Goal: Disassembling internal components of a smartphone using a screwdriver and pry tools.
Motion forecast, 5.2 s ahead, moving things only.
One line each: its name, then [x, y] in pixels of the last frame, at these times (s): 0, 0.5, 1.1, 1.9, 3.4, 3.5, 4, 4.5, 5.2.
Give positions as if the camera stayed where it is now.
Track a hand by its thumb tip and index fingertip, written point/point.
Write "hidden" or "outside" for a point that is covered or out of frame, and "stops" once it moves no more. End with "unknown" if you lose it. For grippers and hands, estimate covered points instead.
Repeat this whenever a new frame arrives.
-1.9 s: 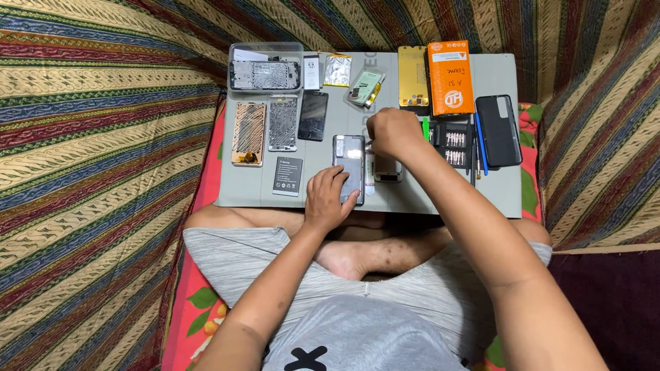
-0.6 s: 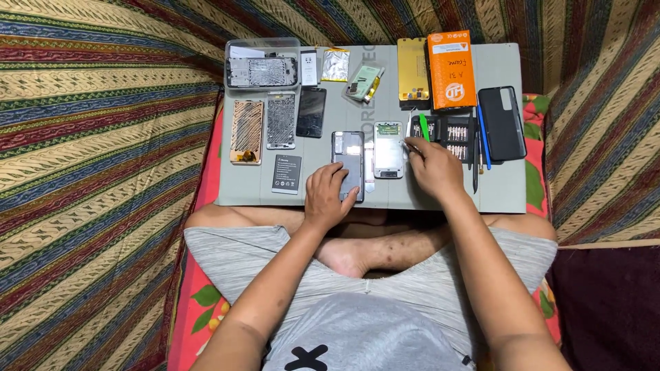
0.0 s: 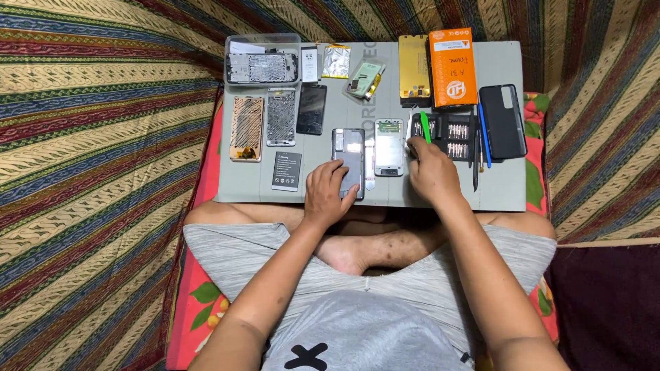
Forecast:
precision screwdriver with gold cap: [411, 149] [406, 155] [404, 156] [406, 153] [408, 154] [408, 154] [404, 170] [377, 199] [385, 173]
left hand: [358, 184]/[347, 168] [357, 184]/[347, 169] [357, 184]/[347, 168] [395, 146]/[393, 144] [397, 147]/[397, 144] [397, 146]/[396, 145] [397, 149]/[397, 146] [370, 192]/[367, 179] [353, 184]/[359, 180]
right hand: [418, 162]/[411, 143] [409, 159]/[402, 145] [405, 158]/[401, 146] [407, 158]/[411, 153] [409, 158]/[411, 155] [410, 160]/[413, 156] [405, 177]/[404, 167] [375, 204]/[377, 191] [382, 171]/[379, 170]

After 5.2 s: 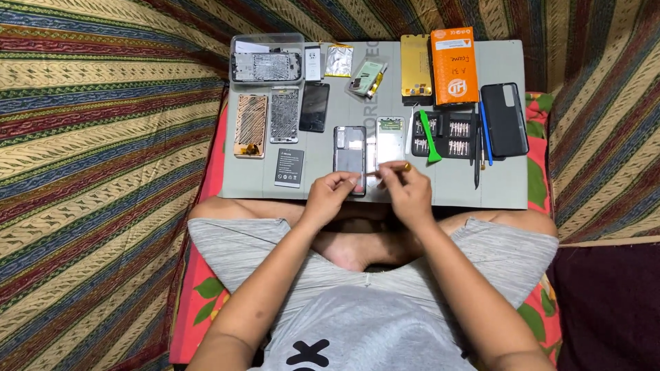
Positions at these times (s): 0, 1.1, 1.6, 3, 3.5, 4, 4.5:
precision screwdriver with gold cap: [386, 171] [381, 153] [378, 149] stops
left hand: [354, 182]/[360, 178] [365, 191]/[358, 164] stops
right hand: [383, 169]/[380, 168] [376, 154]/[376, 154] [372, 150]/[375, 151] [375, 152]/[375, 149] [374, 145]/[377, 147] stops

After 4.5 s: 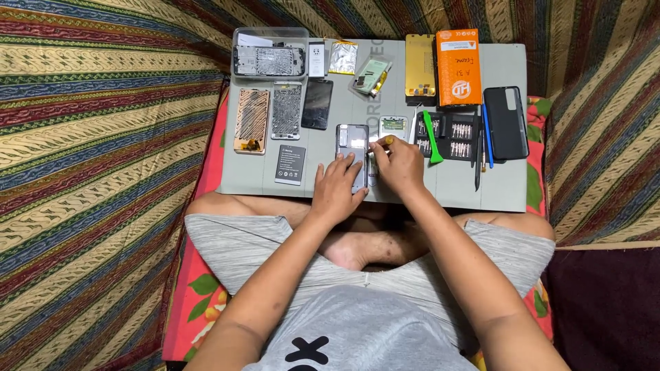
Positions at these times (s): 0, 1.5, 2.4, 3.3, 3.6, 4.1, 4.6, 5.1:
precision screwdriver with gold cap: [382, 144] [370, 141] [365, 140] [363, 141] [365, 140] [361, 145] stops
left hand: [365, 190]/[360, 163] [359, 165]/[357, 142] [362, 152]/[362, 148] [363, 145]/[368, 137] [342, 152]/[343, 134] [356, 175]/[353, 156] stops
right hand: [377, 146]/[379, 147] [372, 150]/[373, 147] [370, 140]/[377, 133] [378, 132]/[383, 130] [368, 142]/[382, 140] [367, 137]/[379, 138] [373, 140]/[376, 139] [371, 142]/[375, 144]

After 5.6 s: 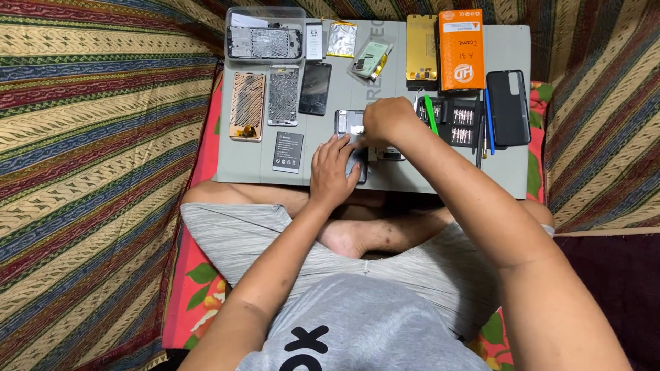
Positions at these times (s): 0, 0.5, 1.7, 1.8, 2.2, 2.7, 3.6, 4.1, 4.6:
precision screwdriver with gold cap: [362, 140] [362, 137] hidden hidden hidden [355, 148] [365, 143] [371, 140] [377, 145]
right hand: [367, 135]/[382, 130] [368, 127]/[379, 128] [372, 131]/[380, 136] [372, 130]/[379, 137] [371, 137]/[379, 143] [370, 134]/[380, 141] [373, 138]/[376, 129] [377, 141]/[380, 138] [384, 147]/[389, 146]

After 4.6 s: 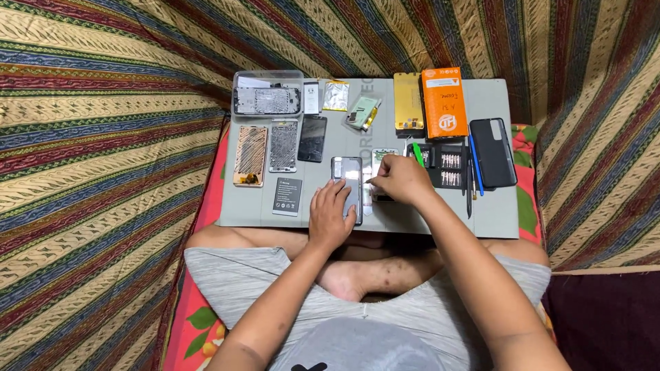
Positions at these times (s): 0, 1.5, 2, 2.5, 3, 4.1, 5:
precision screwdriver with gold cap: [371, 181] [369, 177] [370, 176] [370, 175] [363, 177] [356, 177] [372, 175]
right hand: [378, 184]/[383, 182] [373, 181]/[378, 181] [373, 180]/[379, 180] [373, 180]/[379, 180] [367, 175]/[377, 176] [357, 174]/[377, 175] [377, 176]/[383, 180]

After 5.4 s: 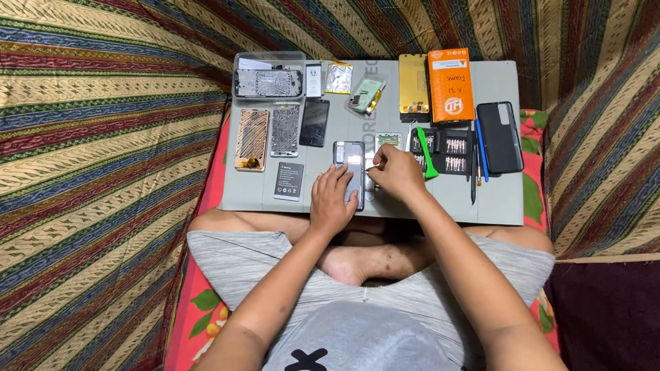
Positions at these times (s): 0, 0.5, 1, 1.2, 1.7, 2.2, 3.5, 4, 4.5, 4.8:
precision screwdriver with gold cap: [376, 166] [388, 162] [382, 167] [381, 167] [378, 165] [369, 156] [366, 151] [364, 154] [380, 159] [379, 159]
right hand: [375, 172]/[378, 167] [382, 167]/[383, 162] [379, 166]/[378, 165] [376, 165]/[376, 164] [373, 166]/[374, 164] [363, 162]/[364, 162] [361, 157]/[366, 138] [364, 154]/[358, 144] [370, 161]/[376, 156] [368, 160]/[374, 158]

